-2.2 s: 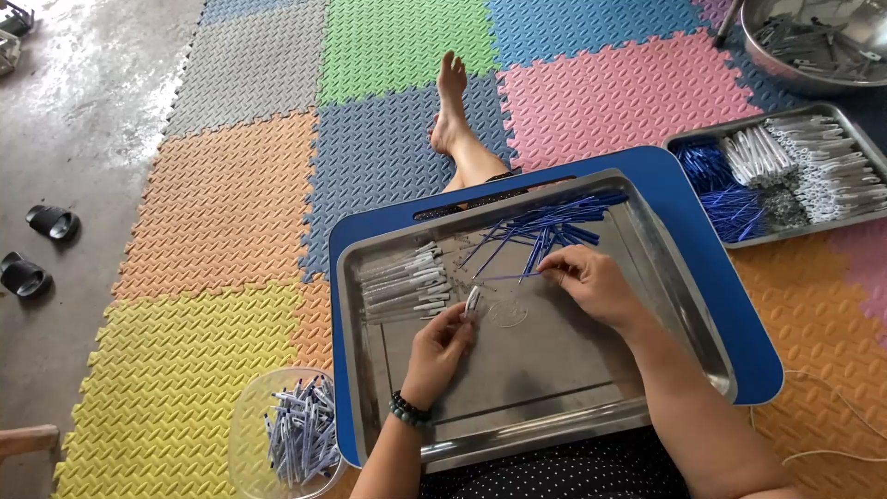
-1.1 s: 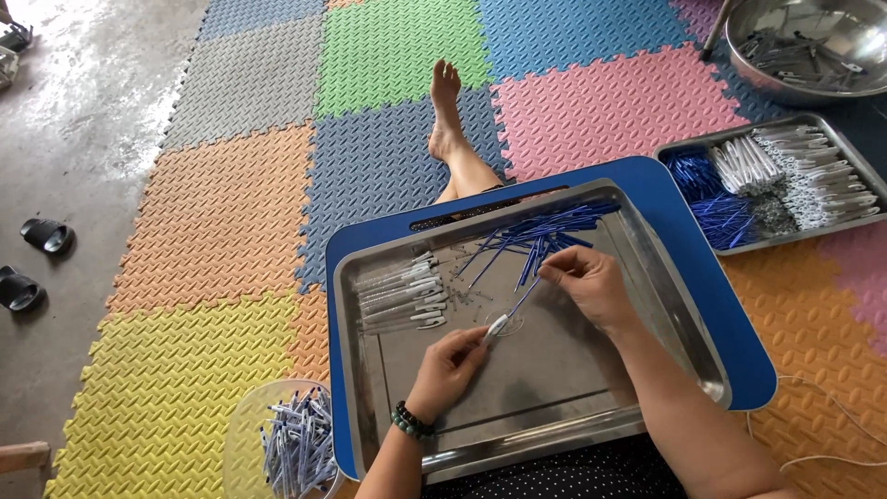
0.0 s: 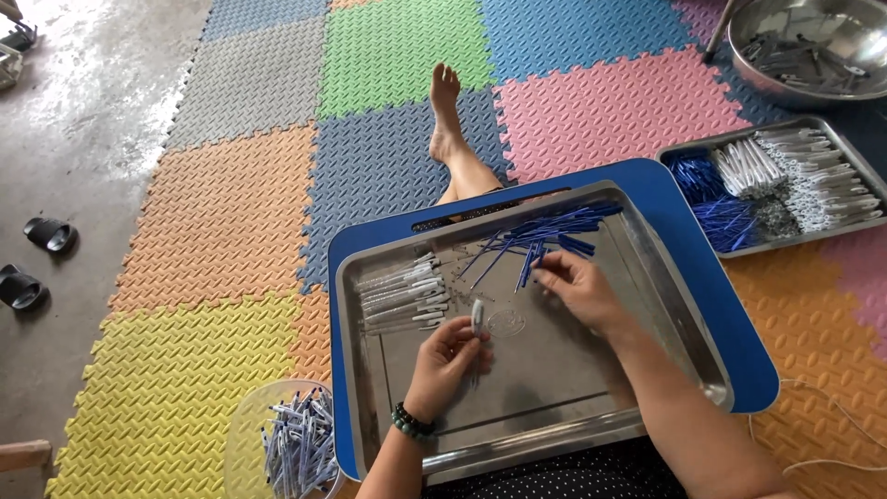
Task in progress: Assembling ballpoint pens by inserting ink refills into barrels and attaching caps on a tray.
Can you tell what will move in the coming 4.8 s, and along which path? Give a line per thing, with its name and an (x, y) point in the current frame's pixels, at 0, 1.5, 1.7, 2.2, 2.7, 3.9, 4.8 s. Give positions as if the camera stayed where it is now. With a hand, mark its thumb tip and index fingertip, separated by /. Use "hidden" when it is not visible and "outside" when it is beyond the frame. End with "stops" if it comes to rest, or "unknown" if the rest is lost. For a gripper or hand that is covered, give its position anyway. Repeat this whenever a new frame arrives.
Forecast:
white and clear pen barrel: (475, 333) (493, 330) (491, 329) (491, 329) (491, 330) (306, 336) hidden
blue pen cap: (542, 265) (509, 307) (507, 303) hidden hidden hidden hidden
left hand: (477, 344)/(479, 321) (485, 347)/(489, 333) (484, 345)/(488, 331) (485, 343)/(487, 331) (485, 352)/(489, 337) (317, 351)/(309, 331) (430, 325)/(430, 308)
right hand: (538, 278)/(533, 269) (509, 297)/(509, 293) (510, 296)/(506, 296) (506, 299)/(504, 306) (508, 304)/(503, 306) (494, 322)/(490, 320) (496, 324)/(493, 320)

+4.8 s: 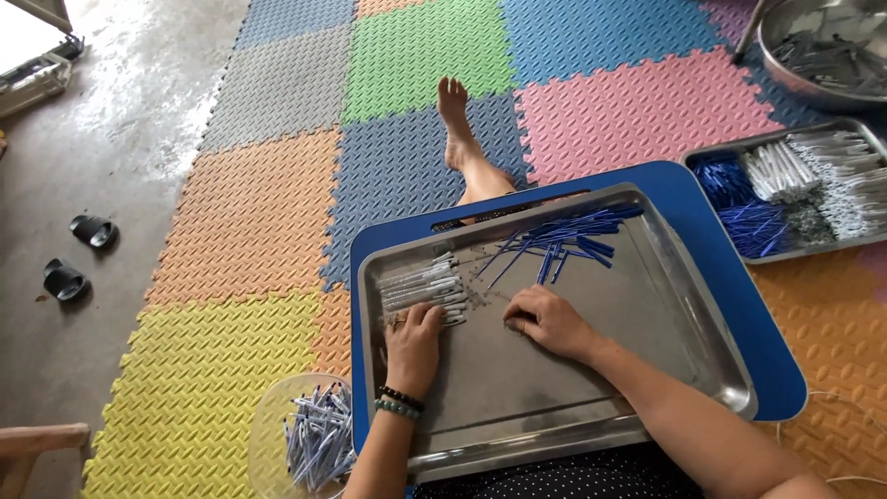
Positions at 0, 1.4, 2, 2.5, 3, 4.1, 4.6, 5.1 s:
white and clear pen barrel: (427, 323) (499, 335) (490, 343) (471, 346) (475, 332) (495, 357) (486, 347) (490, 336)
blue ink refill: hidden hidden (509, 260) (510, 261) (518, 296) hidden hidden hidden
blue pen cap: hidden hidden hidden hidden hidden (567, 254) (508, 306) (515, 304)
left hand: (444, 326)/(443, 309) (502, 342)/(508, 325) (492, 342)/(498, 321) (473, 331)/(474, 310) (478, 330)/(479, 311) (490, 347)/(486, 306) (488, 347)/(492, 319) (492, 343)/(499, 323)
right hand: (508, 324)/(505, 320) (518, 304)/(517, 298) (511, 313)/(503, 313) (521, 260)/(514, 257) (527, 295)/(519, 292) (566, 267)/(557, 261) (523, 308)/(514, 301) (522, 305)/(520, 290)

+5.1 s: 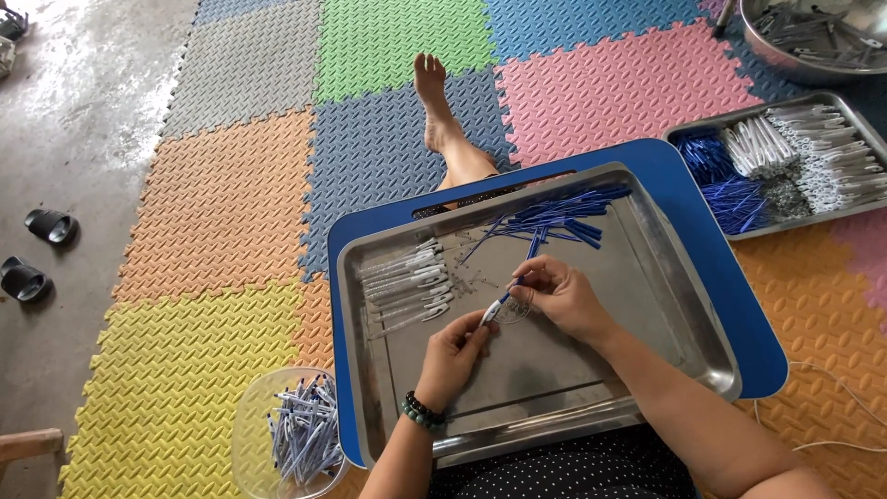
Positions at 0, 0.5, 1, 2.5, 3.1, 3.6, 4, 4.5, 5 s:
white and clear pen barrel: (410, 322) (410, 322) (410, 322) (410, 322) (415, 321) (417, 327) (447, 295) (485, 305) (480, 299)
left hand: (484, 332)/(491, 312) (485, 330)/(491, 315) (477, 328)/(482, 317) (286, 417)/(280, 422) (394, 331)/(395, 318) (408, 335)/(399, 318) (423, 291)/(418, 296) (474, 318)/(461, 299) (466, 318)/(473, 304)
right hand: (514, 294)/(512, 278) (515, 288)/(512, 283) (522, 275)/(514, 272) (507, 283)/(506, 279) (518, 284)/(510, 275) (519, 277)/(512, 275) stops

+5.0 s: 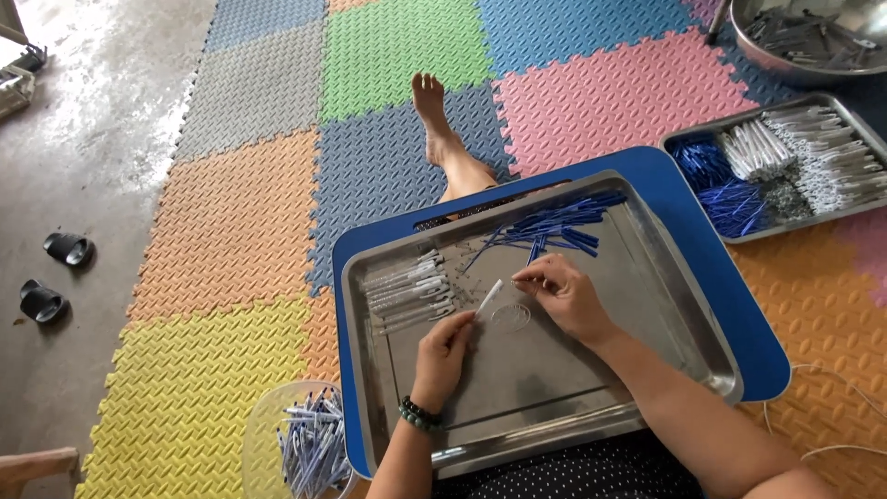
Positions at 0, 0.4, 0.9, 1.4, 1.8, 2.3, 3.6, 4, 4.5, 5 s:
white and clear pen barrel: (480, 308) (485, 314) (464, 311) (474, 303) (483, 307) (492, 322) (488, 325) (495, 331) (496, 337) (474, 340)
blue ink refill: hidden hidden (529, 263) (535, 272) (518, 279) hidden (490, 321) (498, 313) (535, 271) (541, 262)
left hand: (468, 327)/(475, 314) (472, 328)/(480, 316) (462, 323)/(473, 314) (469, 326)/(477, 314) (470, 330)/(480, 321) (477, 339)/(487, 331) (481, 340)/(492, 327) (486, 341)/(498, 330) (486, 354)/(493, 319) (471, 334)/(479, 325)
right hand: (520, 285)/(516, 280) (516, 290)/(513, 287) (539, 261)/(527, 259) (527, 263)/(528, 264) (518, 282)/(512, 276) (520, 288)/(502, 279) (506, 285)/(501, 282) (504, 280)/(503, 275) (564, 229)/(566, 224) (567, 228)/(571, 223)

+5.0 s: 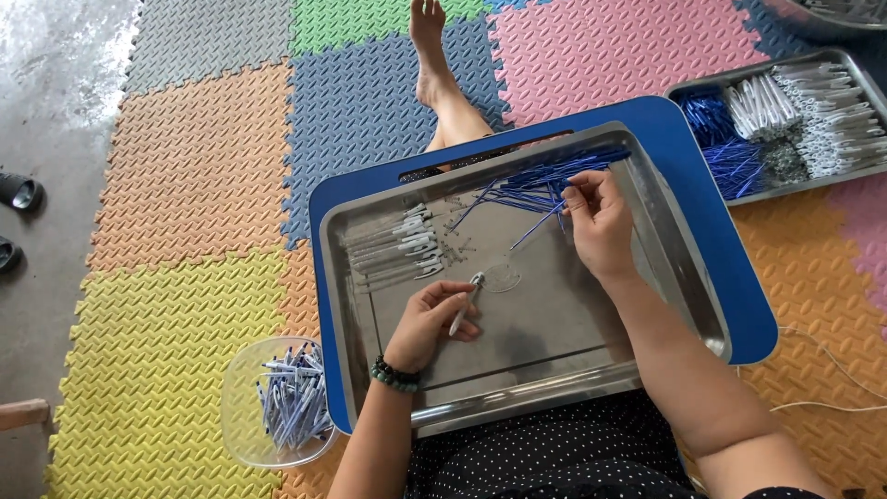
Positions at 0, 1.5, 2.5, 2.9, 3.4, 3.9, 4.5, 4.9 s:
white and clear pen barrel: (466, 304) (486, 295) (478, 289) (477, 288) (475, 284) (476, 284) (477, 289) (479, 292)
blue ink refill: (539, 225) (534, 236) (483, 279) hidden hidden hidden hidden hidden
left hand: (463, 297)/(470, 288) (477, 315)/(485, 292) (474, 306)/(481, 286) (469, 303)/(476, 282) (459, 300)/(471, 281) (459, 302)/(467, 287) (466, 304)/(471, 292) (465, 306)/(474, 295)
right hand: (569, 188)/(572, 183) (567, 196)/(569, 190) (506, 262)/(498, 260) (505, 260)/(500, 258) (515, 251)/(504, 244) (513, 255)/(509, 263) (505, 264)/(510, 280) (505, 268)/(504, 275)

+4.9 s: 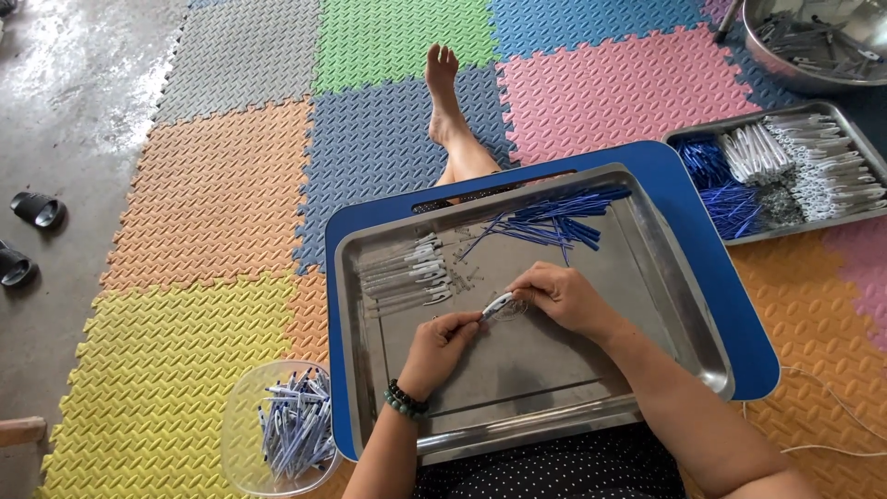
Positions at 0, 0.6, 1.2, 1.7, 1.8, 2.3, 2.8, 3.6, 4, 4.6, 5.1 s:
white and clear pen barrel: (486, 313) (282, 366) hidden hidden hidden hidden hidden hidden hidden hidden hidden
white and clear pen barrel: hidden (414, 298) (416, 296) (454, 285) (490, 297) (508, 314) (507, 311) (467, 298) (470, 301) (477, 304) (490, 321)
blue ink refill: hidden hidden hidden hidden hidden (571, 242) (571, 242) (548, 267) (544, 290) (527, 275) (521, 289)
left hand: (473, 327)/(481, 317) (281, 380)/(282, 369) (415, 300)/(418, 288) (450, 299)/(456, 281) (485, 313)/(488, 295) (500, 331)/(505, 311) (498, 331)/(505, 312) (472, 311)/(466, 292) (470, 311)/(468, 294) (478, 321)/(476, 301) (485, 335)/(489, 318)
right hand: (513, 291)/(512, 297) (505, 297)/(491, 289) (511, 292)/(510, 287) (532, 272)/(526, 256) (534, 266)/(532, 252) (519, 287)/(517, 274) (516, 292)/(511, 287) (563, 249)/(564, 240) (533, 287)/(540, 284) (529, 279)/(520, 273) (520, 291)/(516, 284)

